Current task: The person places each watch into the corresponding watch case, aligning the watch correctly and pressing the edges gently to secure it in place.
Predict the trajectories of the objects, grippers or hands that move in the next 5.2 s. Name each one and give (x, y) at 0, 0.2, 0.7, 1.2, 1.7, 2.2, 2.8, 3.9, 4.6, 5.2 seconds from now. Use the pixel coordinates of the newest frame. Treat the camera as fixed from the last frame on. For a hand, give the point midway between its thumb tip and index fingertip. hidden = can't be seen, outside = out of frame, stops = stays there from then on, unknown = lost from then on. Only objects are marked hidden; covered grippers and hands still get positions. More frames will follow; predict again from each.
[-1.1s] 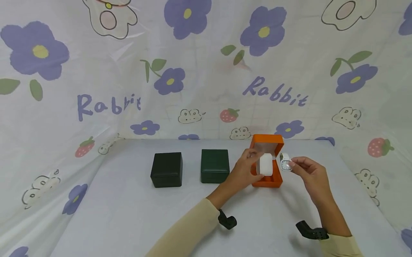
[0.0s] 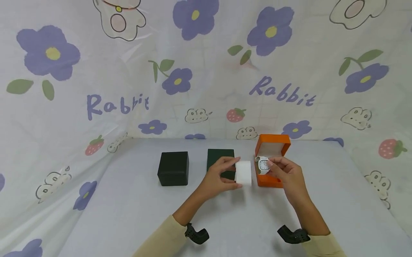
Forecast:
white wristwatch: (263, 165) (259, 165) (245, 170) (239, 173) (237, 172) (235, 172) stops
white watch cushion: (243, 173) (240, 174) (234, 177) (231, 175) (230, 173) (230, 172) (230, 174) stops
left hand: (241, 167) (238, 169) (232, 172) (229, 171) (228, 169) (228, 168) (228, 169) stops
right hand: (265, 158) (261, 158) (247, 162) (241, 165) (239, 165) (239, 166) (236, 169) (234, 173) (235, 173) (233, 170)

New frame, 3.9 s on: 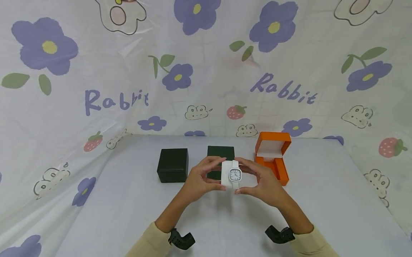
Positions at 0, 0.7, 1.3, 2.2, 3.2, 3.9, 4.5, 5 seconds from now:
white watch cushion: (230, 175) (231, 175) (230, 174) (232, 175) (232, 175) (232, 175) (234, 174) (239, 173)
left hand: (227, 169) (229, 170) (229, 170) (229, 170) (230, 170) (230, 170) (232, 169) (237, 169)

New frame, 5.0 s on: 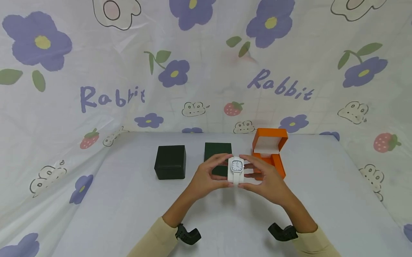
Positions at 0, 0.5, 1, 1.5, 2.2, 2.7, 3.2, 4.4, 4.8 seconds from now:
white wristwatch: (237, 167) (247, 164) (259, 162) (264, 161) (268, 158) (270, 157) (270, 158) (270, 161) (270, 162)
white watch cushion: (236, 170) (246, 168) (257, 166) (263, 164) (268, 161) (269, 161) (269, 162) (269, 164) (269, 165)
left hand: (234, 166) (244, 164) (253, 161) (258, 159) (262, 157) (263, 157) (264, 157) (264, 159) (260, 156)
right hand: (238, 167) (250, 165) (260, 163) (265, 161) (269, 157) (270, 158) (271, 159) (270, 161) (276, 155)

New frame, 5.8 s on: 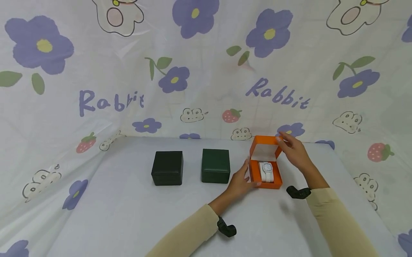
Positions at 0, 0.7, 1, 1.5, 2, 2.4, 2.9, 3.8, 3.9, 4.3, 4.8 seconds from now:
right hand: (274, 134) (269, 136) (269, 139) (270, 143) (270, 148) (270, 150) (271, 153) (271, 159) (271, 159) (271, 163) (271, 166)

